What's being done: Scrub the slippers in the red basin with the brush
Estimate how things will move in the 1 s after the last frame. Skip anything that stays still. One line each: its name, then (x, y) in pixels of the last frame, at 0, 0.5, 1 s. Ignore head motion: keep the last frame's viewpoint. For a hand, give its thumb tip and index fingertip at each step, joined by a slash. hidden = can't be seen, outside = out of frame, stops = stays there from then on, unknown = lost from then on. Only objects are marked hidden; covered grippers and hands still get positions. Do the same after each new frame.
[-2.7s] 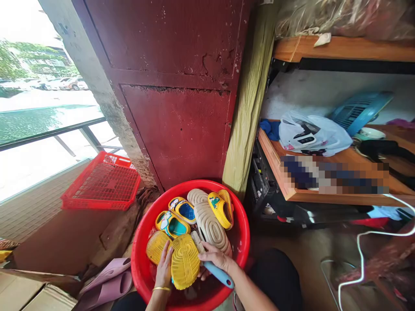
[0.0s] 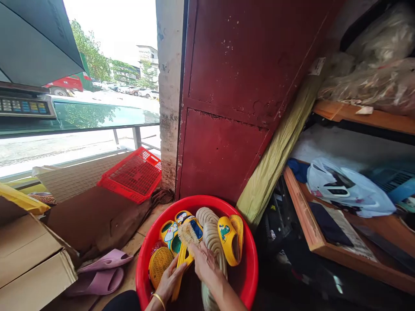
scrub brush with blue handle: (196, 248) (207, 262) (200, 280)
right hand: (197, 262)/(190, 247) (202, 253)/(197, 241) (202, 297)/(197, 279)

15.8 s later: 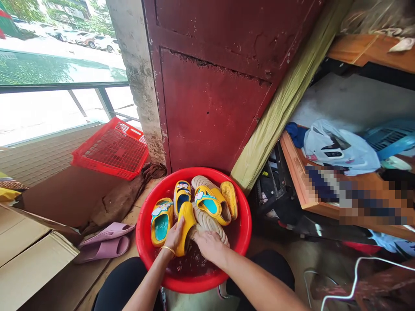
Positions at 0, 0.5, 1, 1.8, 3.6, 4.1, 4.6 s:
scrub brush with blue handle: (201, 238) (203, 261) (205, 262) (224, 255) (224, 254) (225, 242) (226, 242)
yellow slide slipper with textured sole: (185, 227) (185, 225) (185, 226) (206, 210) (205, 208) (222, 203) (234, 200)
left hand: (185, 216)/(189, 219) (178, 215)/(189, 219) (186, 217)/(189, 219) (198, 218)/(193, 202) (204, 220)/(193, 209) unknown
right hand: (204, 244)/(196, 239) (204, 264)/(195, 261) (204, 266)/(196, 265) (220, 254)/(219, 236) (221, 255)/(219, 237) (222, 257)/(223, 238) (223, 255)/(227, 236)

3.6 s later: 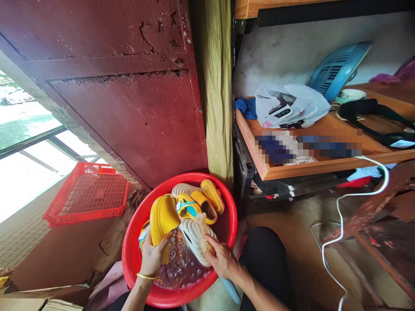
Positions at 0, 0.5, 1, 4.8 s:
scrub brush with blue handle: (211, 251) (212, 239) (210, 239) hidden
yellow slide slipper with textured sole: (164, 222) (184, 211) (199, 203) (199, 203)
yellow cartoon slipper with teal insole: (144, 236) (144, 236) (144, 236) (174, 249)

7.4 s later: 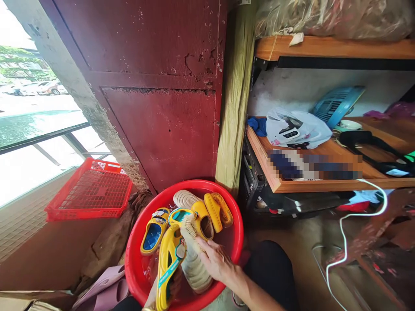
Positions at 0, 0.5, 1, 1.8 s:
scrub brush with blue handle: (196, 242) (186, 244) (222, 236) (221, 235)
yellow cartoon slipper with teal insole: hidden hidden (179, 219) (205, 213)
yellow cartoon slipper with blue insole: (155, 232) (155, 232) (155, 232) (157, 223)
right hand: (201, 255)/(194, 241) (198, 259)/(189, 246) (223, 246)/(220, 232) (223, 246)/(221, 233)

